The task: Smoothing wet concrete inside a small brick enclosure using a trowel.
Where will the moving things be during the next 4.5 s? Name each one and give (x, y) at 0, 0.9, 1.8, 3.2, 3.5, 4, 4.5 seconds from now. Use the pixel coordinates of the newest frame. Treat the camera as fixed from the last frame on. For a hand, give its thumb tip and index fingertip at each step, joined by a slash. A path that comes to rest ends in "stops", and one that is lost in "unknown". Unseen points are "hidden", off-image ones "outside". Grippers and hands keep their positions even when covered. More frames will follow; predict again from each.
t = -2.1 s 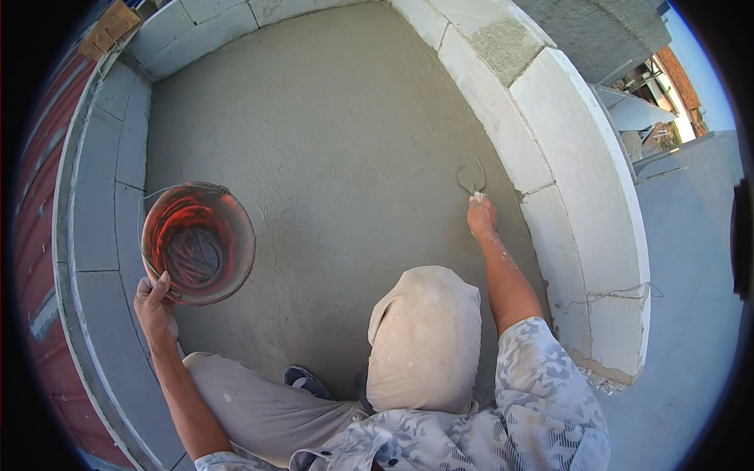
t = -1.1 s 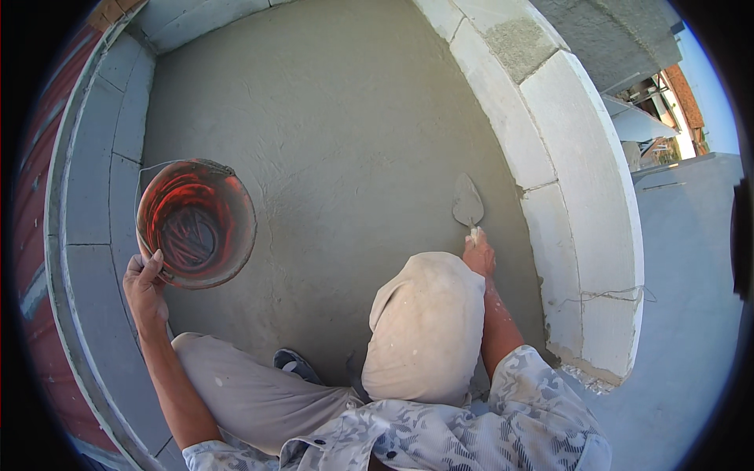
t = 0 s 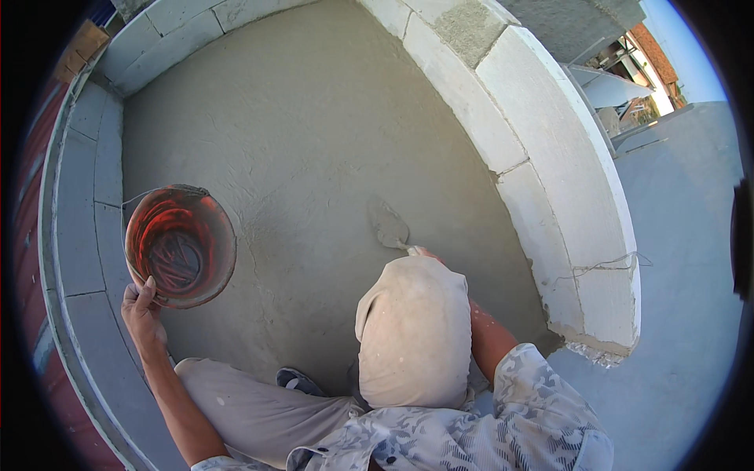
red plastic bucket: (180, 246) (181, 249) (178, 254) (191, 255) (198, 260) (211, 269) (213, 265)
pointed masonry trowel: (390, 226) (387, 169) (291, 271) (235, 235) (233, 229) (241, 251) (229, 229)
left hand: (148, 279)/(146, 288) (149, 281)/(148, 292) (146, 287)/(145, 295) (170, 271)/(166, 284) (182, 274)/(178, 281) (190, 280)/(185, 284) (198, 288)/(190, 294)
right hand: (418, 254)/(424, 244) (397, 203)/(402, 191) (327, 260)/(316, 244) (276, 221)/(272, 206) (269, 220)/(267, 207) (272, 236)/(280, 230) (270, 217)/(268, 206)

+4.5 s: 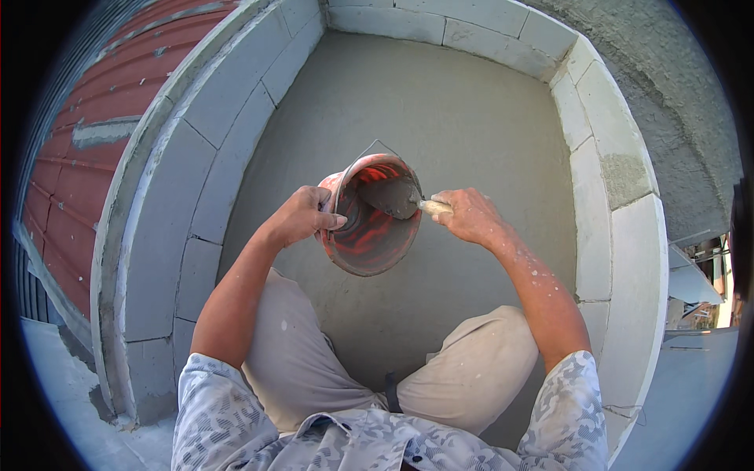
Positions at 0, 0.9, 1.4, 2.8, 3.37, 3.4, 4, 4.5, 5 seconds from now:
red plastic bucket: (369, 214) (367, 189) (357, 178) (353, 183) (320, 183) (319, 182) (301, 175) (303, 179) (299, 181)
pointed masonry trowel: (397, 199) (409, 192) (468, 224) (442, 221) (587, 284) (588, 284) (612, 296) (629, 267) (575, 256)
left hand: (340, 220)/(329, 219) (319, 180)/(313, 186) (307, 175)/(305, 181) (314, 177)/(307, 185) (275, 175)/(275, 183) (272, 175)/(273, 182) (254, 174)/(263, 174) (253, 176)/(260, 178) (252, 177)/(256, 180)
right hand: (439, 216)/(439, 208) (467, 232)/(465, 213) (508, 265)/(508, 247) (502, 256)/(497, 254) (559, 319)/(558, 318) (559, 320)/(559, 319) (573, 326)/(576, 324) (587, 293)/(598, 294) (559, 286)/(565, 289)

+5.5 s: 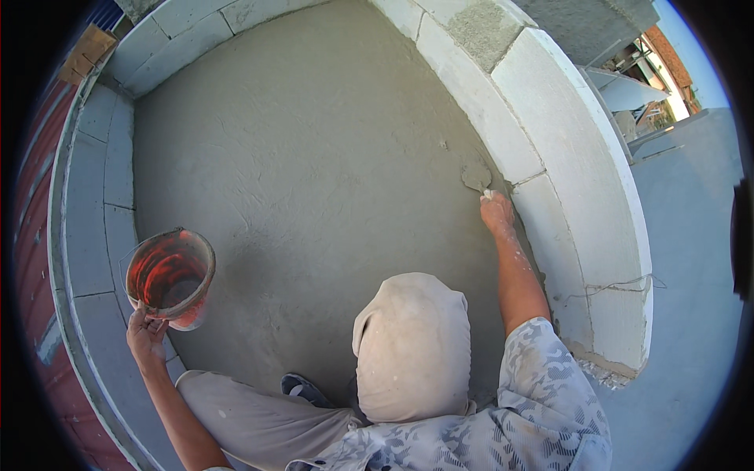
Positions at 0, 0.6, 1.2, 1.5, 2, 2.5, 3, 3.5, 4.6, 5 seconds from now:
red plastic bucket: (171, 277) (174, 275) (179, 273) (177, 271) (175, 276) (180, 273) (177, 271) (179, 272) (182, 280) (184, 270)
pointed masonry trowel: (476, 175) (422, 186) (435, 177) (429, 174) (390, 170) (388, 167) (352, 211) (369, 208) (460, 130) (492, 188)
right hand: (484, 198)/(490, 197) (448, 206)/(453, 198) (455, 205)/(461, 200) (442, 198)/(447, 194) (413, 190)/(416, 178) (405, 191)/(410, 183) (382, 234)/(384, 220) (395, 240)/(398, 222) (463, 150)/(467, 147) (499, 214)/(506, 207)

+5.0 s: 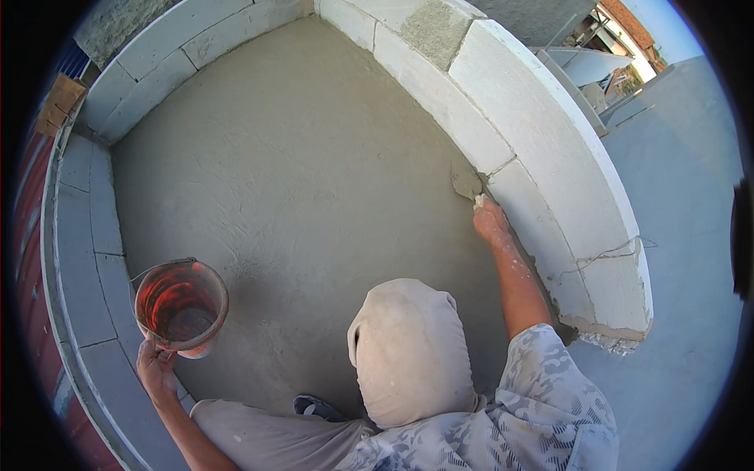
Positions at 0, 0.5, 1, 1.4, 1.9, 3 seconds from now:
red plastic bucket: (181, 307) (181, 309) (182, 311) (179, 312) (179, 314) (176, 341)
pointed masonry trowel: (467, 183) (509, 257) (468, 179) (463, 176) (437, 173) (424, 130)
left hand: (145, 339)/(154, 333) (147, 341)/(154, 336) (147, 343)/(153, 339) (144, 345)/(151, 341) (144, 342)/(151, 339) (144, 375)/(151, 365)
right hand: (477, 206)/(483, 198) (514, 289)/(523, 275) (479, 207)/(486, 196) (472, 210)/(479, 198) (461, 194)/(464, 182) (438, 151)/(439, 148)

